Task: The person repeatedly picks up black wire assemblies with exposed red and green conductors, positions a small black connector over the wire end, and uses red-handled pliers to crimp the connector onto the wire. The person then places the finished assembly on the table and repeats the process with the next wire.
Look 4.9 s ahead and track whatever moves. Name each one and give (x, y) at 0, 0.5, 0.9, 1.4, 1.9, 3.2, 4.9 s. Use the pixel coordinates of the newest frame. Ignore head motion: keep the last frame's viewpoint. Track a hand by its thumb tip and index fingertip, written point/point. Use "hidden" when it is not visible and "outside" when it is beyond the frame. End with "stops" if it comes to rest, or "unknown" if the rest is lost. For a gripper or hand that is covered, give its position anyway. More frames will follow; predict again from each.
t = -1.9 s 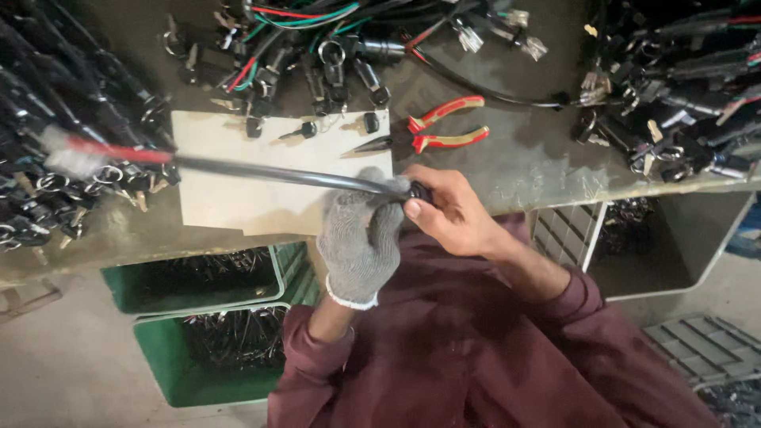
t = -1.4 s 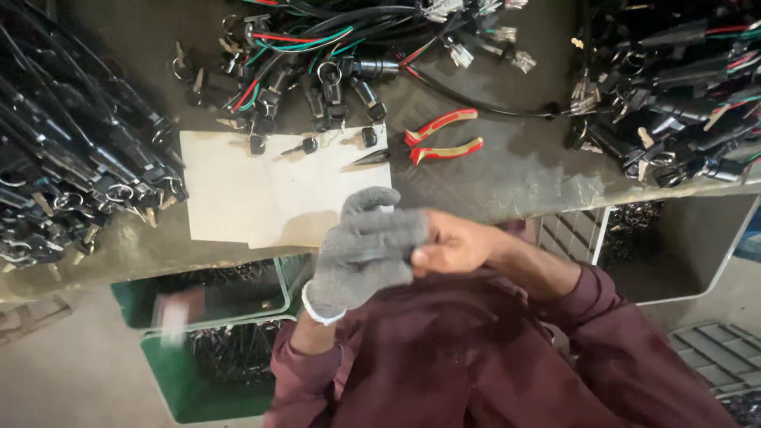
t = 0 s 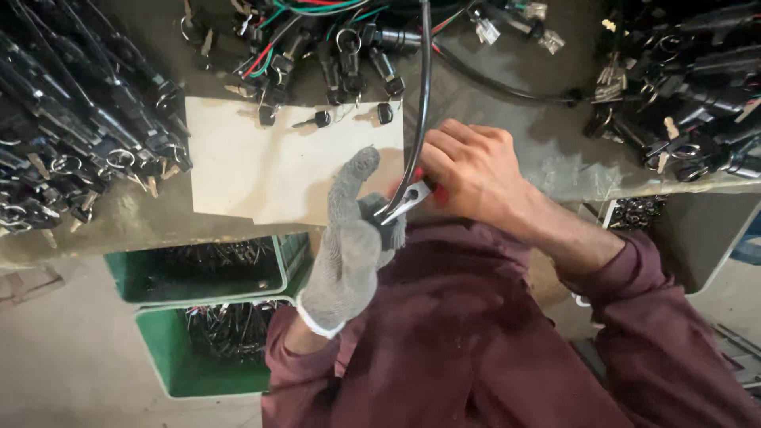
red-handled pliers: (423, 190) (433, 161) (452, 174) (449, 166) (436, 159) (457, 169) (446, 70)
black wire assembly with lock: (424, 95) (373, 73) (397, 69) (493, 79) (409, 65) (522, 82) hidden
left hand: (369, 223)/(351, 164) (418, 199)/(370, 146) (426, 198)/(382, 134) (422, 210)/(418, 155) (421, 186)/(377, 130) (438, 226)/(437, 149) (303, 130)/(318, 135)
right hand: (427, 185)/(425, 156) (424, 183)/(428, 149) (444, 191)/(441, 160) (448, 165)/(458, 145) (426, 175)/(434, 143) (422, 179)/(439, 156) unknown

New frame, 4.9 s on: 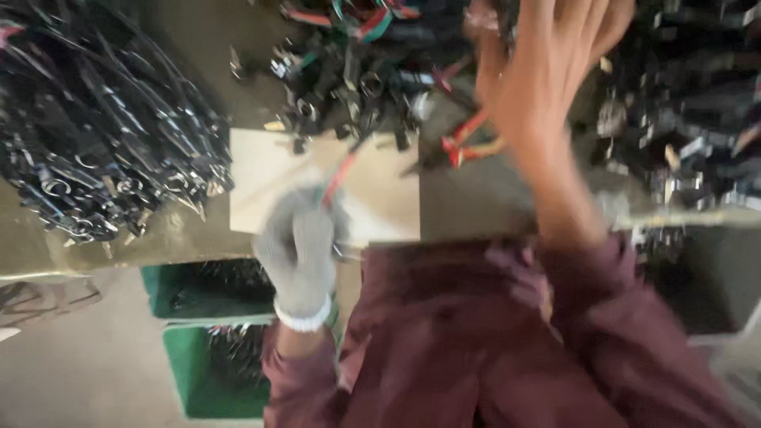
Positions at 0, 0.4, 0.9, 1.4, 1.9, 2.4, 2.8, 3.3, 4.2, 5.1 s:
red-handled pliers: (454, 150) (454, 150) (454, 150) (454, 150) (454, 150) (454, 150) (454, 150) (454, 150) (454, 150) (490, 164)
black wire assembly with lock: (363, 140) (420, 238) (391, 215) (533, 310) (458, 197) (326, 240) (309, 249) (372, 146) (353, 202) (475, 142)
left hand: (325, 209)/(338, 210) (407, 230)/(419, 211) (378, 226)/(402, 218) (538, 354)/(523, 314) (415, 227)/(431, 224) (397, 216)/(387, 196) (433, 232)/(411, 218) (413, 227)/(407, 201) (429, 280)/(433, 257) (390, 226)/(403, 211)

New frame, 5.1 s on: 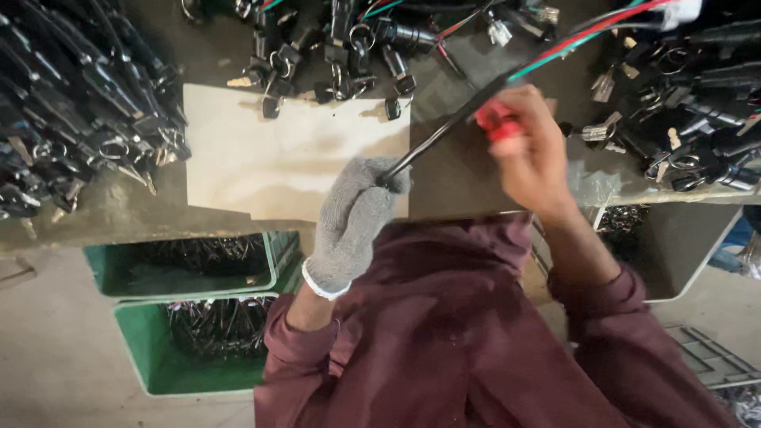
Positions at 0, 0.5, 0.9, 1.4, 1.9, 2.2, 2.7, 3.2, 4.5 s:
red-handled pliers: (499, 125) (432, 198) (433, 190) (443, 199) (428, 201) (445, 216) (424, 173) (437, 146) (437, 146)
black wire assembly with lock: (482, 99) (543, 181) (477, 106) (478, 121) (474, 127) (549, 204) (392, 90) hidden hidden
black wire assembly with lock: hidden hidden hidden hidden hidden hidden hidden outside (462, 236)
left hand: (382, 195)/(394, 178) (372, 216)/(378, 169) (410, 230)/(372, 164) (408, 220)/(375, 174) (406, 231)/(374, 169) (421, 278)/(425, 202) (337, 187)/(297, 129) (338, 137)/(293, 74) (452, 251)/(455, 245)
right hand: (468, 146)/(480, 117) (402, 200)/(438, 183) (426, 200)/(421, 168) (439, 206)/(447, 182) (405, 206)/(427, 187) (424, 219)/(426, 195) (406, 195)/(425, 146) (440, 10)/outside (522, 283)/(495, 248)

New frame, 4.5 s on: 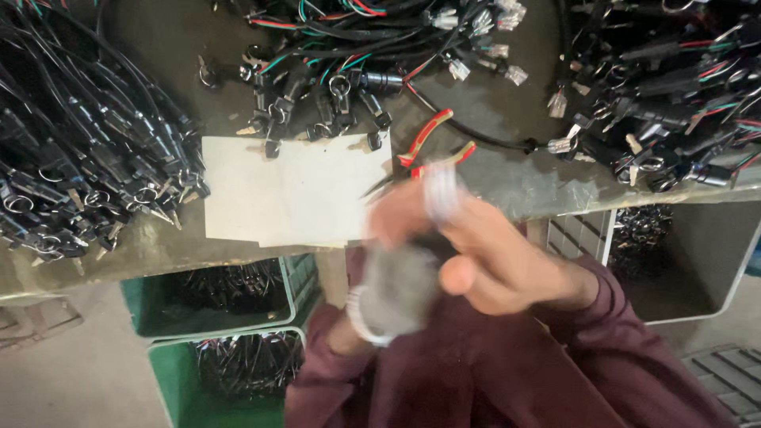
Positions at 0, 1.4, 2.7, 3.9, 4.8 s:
red-handled pliers: (415, 165) (415, 165) (415, 165) (436, 162) (419, 209)
black wire assembly with lock: (433, 240) (247, 199) (321, 128) (399, 122) (414, 129)
left hand: (436, 259)/(439, 254) (402, 216)/(389, 200) (415, 236)/(412, 201) (360, 219)/(379, 205) (401, 247)/(365, 190)
right hand: (459, 264)/(451, 243) (423, 215)/(406, 183) (410, 227)/(395, 225) (430, 192)/(445, 150) (416, 222)/(414, 194)

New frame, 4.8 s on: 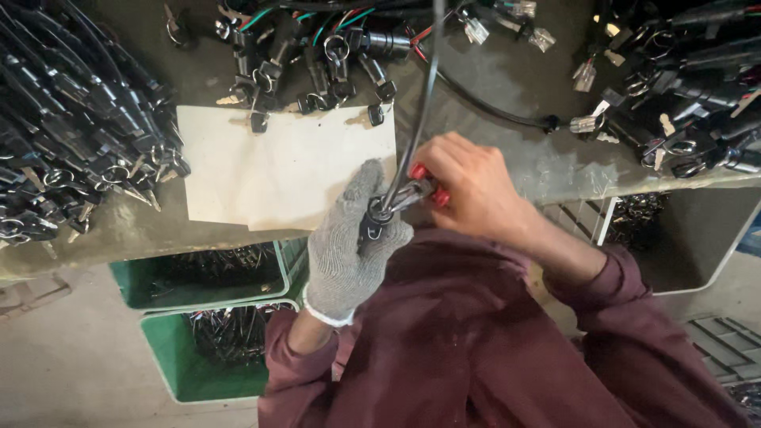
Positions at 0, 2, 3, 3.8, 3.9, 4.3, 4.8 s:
red-handled pliers: (428, 187) (425, 127) stops
black wire assembly with lock: hidden hidden (345, 238) (472, 249) (488, 230) (279, 176) (233, 183)
left hand: (408, 228)/(370, 165) (296, 167)/(234, 124) (284, 235)/(323, 227) (487, 266)/(463, 228) (469, 257)/(458, 230) (389, 201)/(391, 181) (415, 203)/(394, 181)

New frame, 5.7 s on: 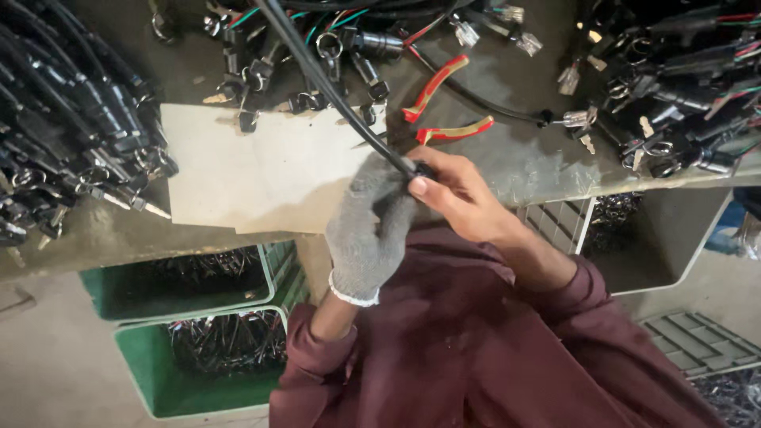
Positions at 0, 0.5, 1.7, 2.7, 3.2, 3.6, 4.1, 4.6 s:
red-handled pliers: (417, 125) (417, 125) (437, 190) (428, 205) (436, 208) (447, 219) (437, 206) (443, 215)
black wire assembly with lock: (323, 86) (310, 157) (461, 130) (422, 111) (446, 110) (515, 165) (445, 113) (507, 147)
left hand: (406, 198)/(397, 170) (415, 245)/(422, 211) (370, 223)/(377, 182) (413, 236)/(367, 180) (408, 224)/(380, 177) (433, 270)/(423, 201) (418, 222)/(385, 170) (441, 277)/(435, 203)
right hand: (415, 187)/(402, 180) (420, 235)/(403, 229) (415, 197)/(411, 178) (418, 217)/(431, 189) (429, 220)/(439, 195) (407, 218)/(431, 200) (414, 203)/(441, 193) (397, 192)/(425, 194)

